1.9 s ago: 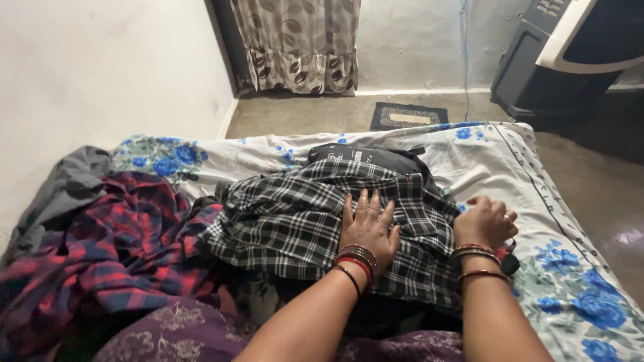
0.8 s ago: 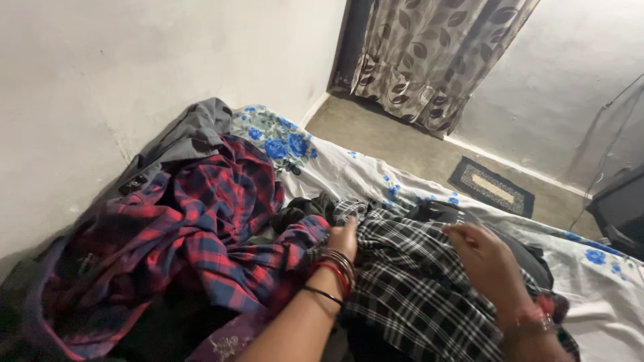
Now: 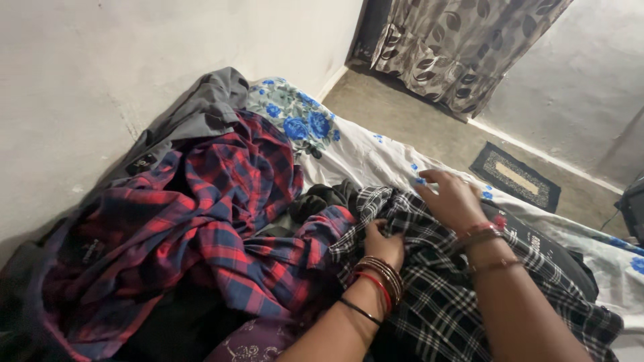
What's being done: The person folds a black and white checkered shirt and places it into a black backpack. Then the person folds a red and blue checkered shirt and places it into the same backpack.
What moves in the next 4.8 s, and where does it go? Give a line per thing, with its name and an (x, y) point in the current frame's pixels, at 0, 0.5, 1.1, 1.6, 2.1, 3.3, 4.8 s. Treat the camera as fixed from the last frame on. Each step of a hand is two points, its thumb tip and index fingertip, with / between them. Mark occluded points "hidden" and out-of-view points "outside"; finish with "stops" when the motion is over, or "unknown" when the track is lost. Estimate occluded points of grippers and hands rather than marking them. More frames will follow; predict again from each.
black and white checkered shirt: (438, 282) (457, 286) (477, 301) (491, 292) (479, 290) (491, 300) outside
left hand: (398, 231)/(384, 223) (396, 223)/(388, 223) (449, 256)/(445, 232) (417, 241)/(414, 214) (400, 218)/(380, 213) (375, 219)/(362, 237) outside
right hand: (415, 186)/(420, 180) (468, 248)/(471, 242) (582, 346)/(587, 332) outside outside outside outside

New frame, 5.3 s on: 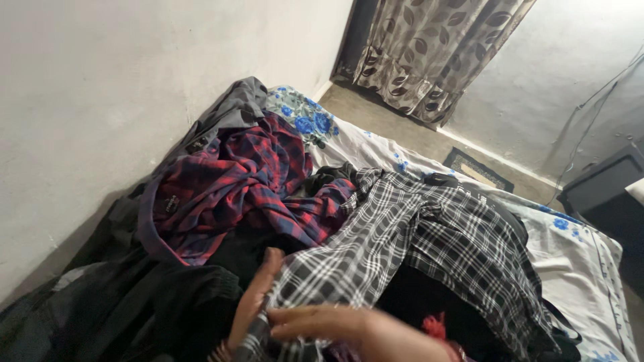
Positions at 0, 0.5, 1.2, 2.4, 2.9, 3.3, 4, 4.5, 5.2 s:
black and white checkered shirt: (413, 241) (428, 240) (454, 235) (457, 233) (452, 248) (468, 246) (438, 247) (437, 246) (471, 256)
left hand: (292, 271)/(309, 252) (304, 286)/(308, 267) (368, 217)/(394, 220) (446, 247)/(468, 218) (462, 237)/(482, 223) (486, 270)/(493, 237) (550, 343)/(568, 316) (540, 350)/(552, 314) (545, 289)/(557, 264)
right hand: (327, 340)/(297, 319) (367, 229)/(355, 213) (378, 286)/(387, 229) (548, 291)/(548, 275) (566, 299)/(562, 302) (582, 312)/(600, 316) (555, 332)/(544, 343) (540, 320)/(522, 327) (593, 322)/(570, 311)

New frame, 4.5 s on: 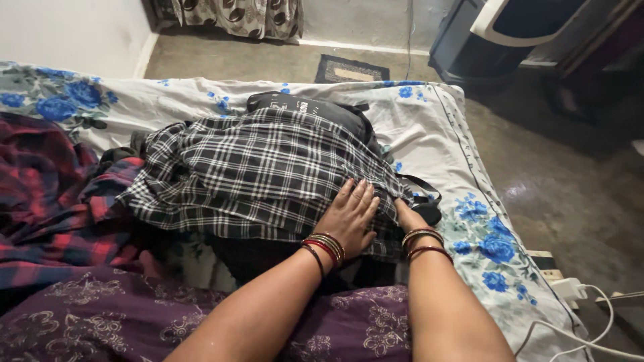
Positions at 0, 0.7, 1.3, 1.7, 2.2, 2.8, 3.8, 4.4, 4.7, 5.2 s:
black and white checkered shirt: (270, 176) (286, 175) (281, 172) (242, 164) (195, 154) (193, 165) (293, 156) (248, 165) (251, 158) (257, 162)
left hand: (374, 234)/(374, 194) (354, 175)/(355, 143) (343, 164)/(344, 136) (266, 138)/(293, 127) (141, 121)/(203, 113) (99, 121)/(98, 122) (260, 208)/(267, 168) (192, 154)/(187, 166) (211, 178)/(196, 165) (181, 167)/(178, 153)
right hand: (395, 195)/(388, 206) (415, 180)/(397, 180) (395, 169)/(375, 162) (322, 168)/(311, 156) (237, 141)/(229, 134) (148, 148)/(162, 137) (386, 167)/(391, 164) (274, 160)/(282, 145) (219, 137)/(253, 113) (209, 137)/(214, 121)

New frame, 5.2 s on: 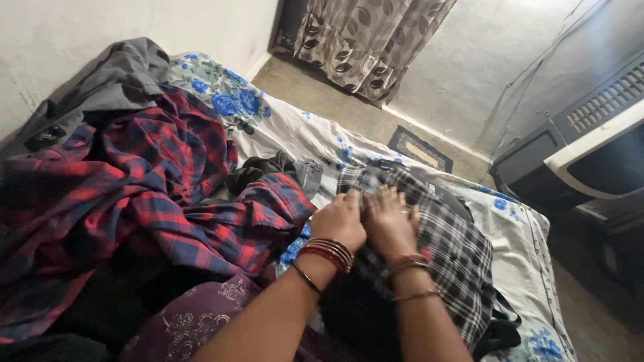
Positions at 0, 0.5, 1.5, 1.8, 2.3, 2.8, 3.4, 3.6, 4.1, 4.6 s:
black and white checkered shirt: (423, 241) (420, 241) (419, 253) (419, 258) outside (476, 280) (422, 273) (421, 269) (426, 283) (411, 305)
left hand: (355, 217)/(352, 202) (381, 221)/(386, 200) (438, 361)/(480, 301) (441, 346)/(497, 313) outside (455, 169)/(439, 178) (364, 235)/(338, 225) (369, 252)/(336, 231) (381, 278)/(359, 253) (362, 276)/(341, 255)
right hand: (380, 198)/(382, 183) (402, 220)/(409, 203) (487, 320)/(485, 296) (505, 311)/(473, 294) outside (618, 248)/(553, 227) (479, 324)/(464, 320) (484, 309)/(476, 303) (472, 321)/(457, 316) (474, 325)/(464, 313)

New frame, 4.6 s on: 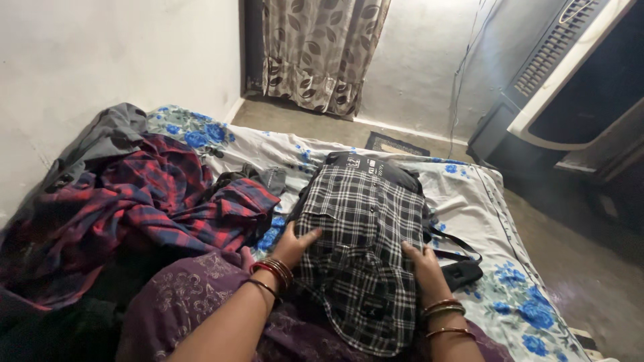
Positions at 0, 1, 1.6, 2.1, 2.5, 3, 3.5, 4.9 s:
black and white checkered shirt: (362, 246) (388, 274) (456, 281) (449, 289) (461, 283) (397, 192) (368, 251) (362, 252)
black backpack: (372, 173) (372, 173) (365, 221) (364, 214) (373, 210) (383, 173) (386, 183) (381, 174)
left hand: (318, 234)/(305, 226) (370, 276)/(367, 235) (348, 244)/(353, 243) (337, 263)/(341, 250) (361, 176)/(355, 169) (369, 141)/(362, 130) (368, 142)/(361, 134) (364, 144)/(360, 137)
right hand: (406, 245)/(405, 242) (406, 259)/(382, 255) (478, 277)/(458, 269) (452, 311)/(462, 298) (443, 304)/(458, 291) (363, 231)/(379, 225) (369, 217)/(371, 219) (345, 188)/(345, 179)

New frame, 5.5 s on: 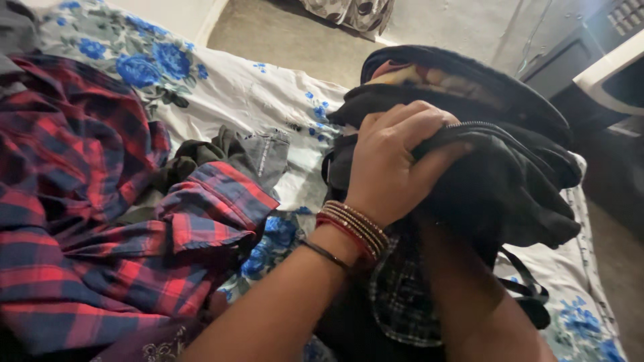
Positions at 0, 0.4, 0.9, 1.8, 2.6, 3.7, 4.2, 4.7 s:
black and white checkered shirt: (402, 292) (405, 310) (395, 313) (394, 301) hidden hidden hidden hidden
black backpack: (453, 191) (451, 195) (433, 201) (436, 254) outside outside hidden hidden
red and blue checkered shirt: (91, 221) (91, 221) (91, 221) (91, 221) (91, 221) (91, 221) (9, 188) (160, 194)
left hand: (466, 146)/(455, 127) (485, 168)/(467, 150) (469, 169)/(457, 143) (477, 199)/(460, 173) (393, 327)/(395, 307) outside (116, 245)/(113, 230) (149, 244)/(151, 232)
right hand: (404, 175)/(408, 155) (371, 196)/(369, 175) (378, 199)/(377, 177) (427, 317)/(421, 279) outside outside (132, 270)/(130, 243) (399, 256)/(384, 230)

